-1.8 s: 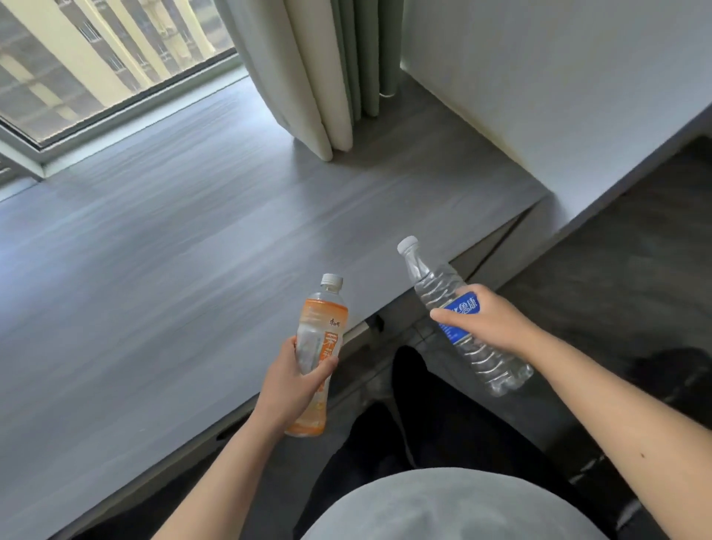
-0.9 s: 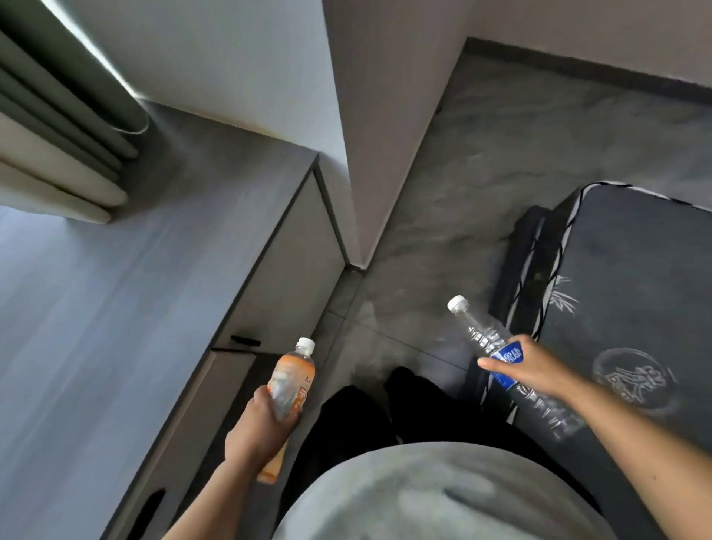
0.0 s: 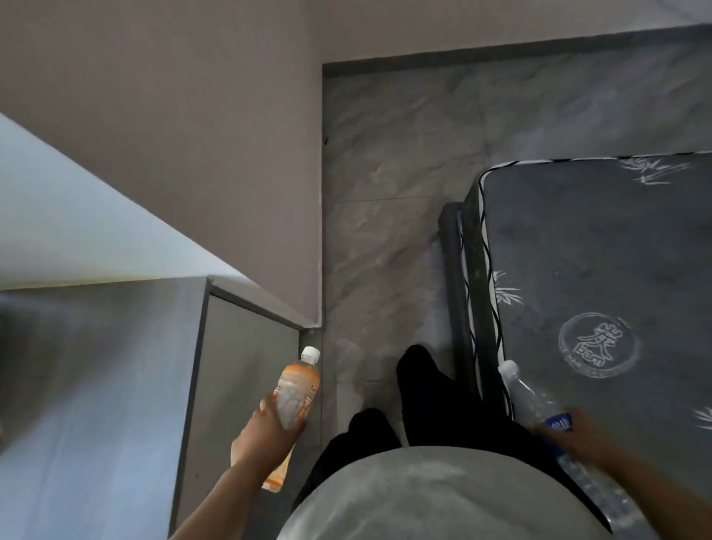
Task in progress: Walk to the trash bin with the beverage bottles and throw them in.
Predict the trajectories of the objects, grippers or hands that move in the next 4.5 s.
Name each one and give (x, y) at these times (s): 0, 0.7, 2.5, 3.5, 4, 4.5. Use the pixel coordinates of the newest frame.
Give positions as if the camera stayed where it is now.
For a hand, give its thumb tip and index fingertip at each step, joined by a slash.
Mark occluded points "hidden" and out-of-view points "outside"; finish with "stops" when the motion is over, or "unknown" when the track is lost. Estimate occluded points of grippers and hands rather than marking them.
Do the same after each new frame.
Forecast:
orange-label drink bottle: (290, 414) (311, 291) (382, 8) outside outside outside
clear blue-label water bottle: (565, 442) (541, 257) (538, 89) (568, 22) (639, 15) outside
left hand: (307, 411)/(274, 395) (328, 285)/(307, 289) (394, 4)/(378, 10) outside outside outside
right hand: (537, 440)/(558, 446) (506, 244)/(525, 246) (518, 77)/(531, 100) (563, 5)/(563, 37) outside/(636, 33) outside/(706, 9)

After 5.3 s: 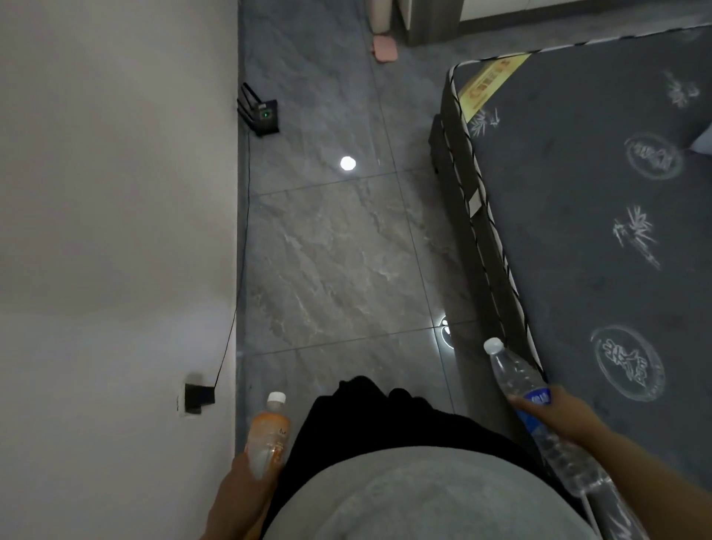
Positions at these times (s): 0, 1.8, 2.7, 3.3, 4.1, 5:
orange-label drink bottle: hidden hidden (264, 1) outside outside outside

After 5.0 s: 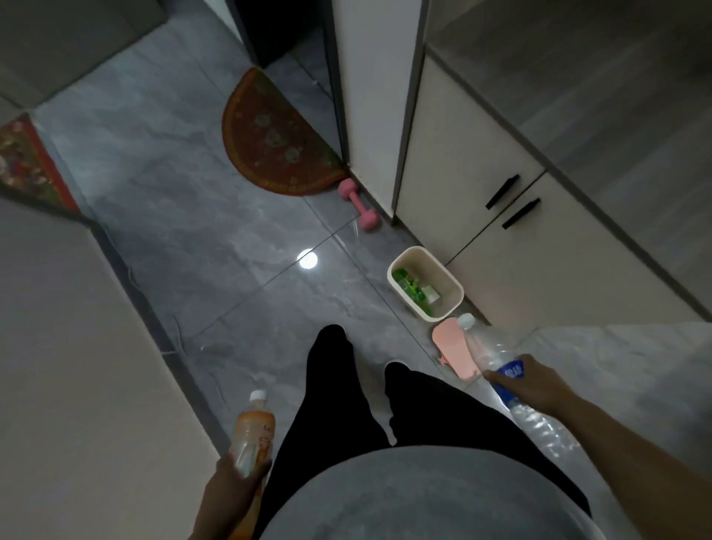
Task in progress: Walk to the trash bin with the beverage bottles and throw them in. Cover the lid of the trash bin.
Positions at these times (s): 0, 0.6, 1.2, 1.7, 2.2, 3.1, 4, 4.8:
orange-label drink bottle: (249, 459) (285, 290) (389, 274) (420, 281) stops
clear blue-label water bottle: (514, 383) (445, 411) (430, 346) (430, 331) (433, 318) (420, 291) stops
left hand: (272, 458)/(246, 460) (292, 294)/(287, 274) (385, 276)/(395, 258) (418, 281)/(429, 274) (427, 276)/(433, 277) (409, 271)/(419, 266) (410, 269)/(410, 263) (409, 267)/(408, 262)
right hand: (484, 373)/(511, 367) (424, 377)/(455, 388) (422, 318)/(445, 327) (418, 311)/(442, 311) (422, 305)/(444, 301) (415, 282)/(424, 274) (437, 346)/(443, 344) (438, 355)/(443, 350)

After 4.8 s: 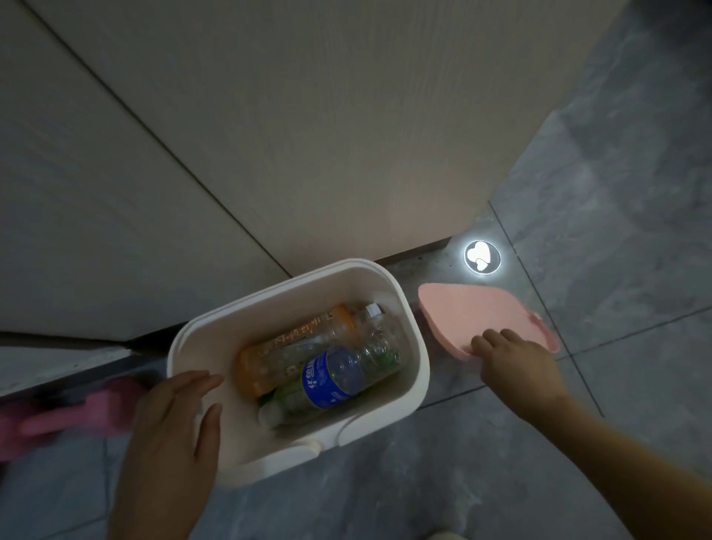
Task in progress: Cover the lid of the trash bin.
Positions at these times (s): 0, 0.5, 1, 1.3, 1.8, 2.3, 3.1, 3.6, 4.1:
pink trash bin lid: (485, 321) (527, 307) (670, 171) (398, 282) (279, 370) (281, 373) (279, 366) (276, 364) (282, 365)
left hand: (220, 401)/(218, 385) (194, 416)/(190, 376) (181, 442)/(179, 405) (190, 419)/(200, 401) (184, 437)/(207, 410) (188, 425)/(197, 406) (192, 434)/(202, 410) (199, 443)/(199, 415) (202, 440)/(207, 410)
right hand: (498, 385)/(489, 367) (535, 346)/(541, 323) (620, 315)/(669, 262) (478, 358)/(491, 339) (354, 409)/(363, 373) (351, 399)/(352, 406) (359, 409)/(353, 396) (350, 424)/(382, 359) (351, 417)/(404, 346)

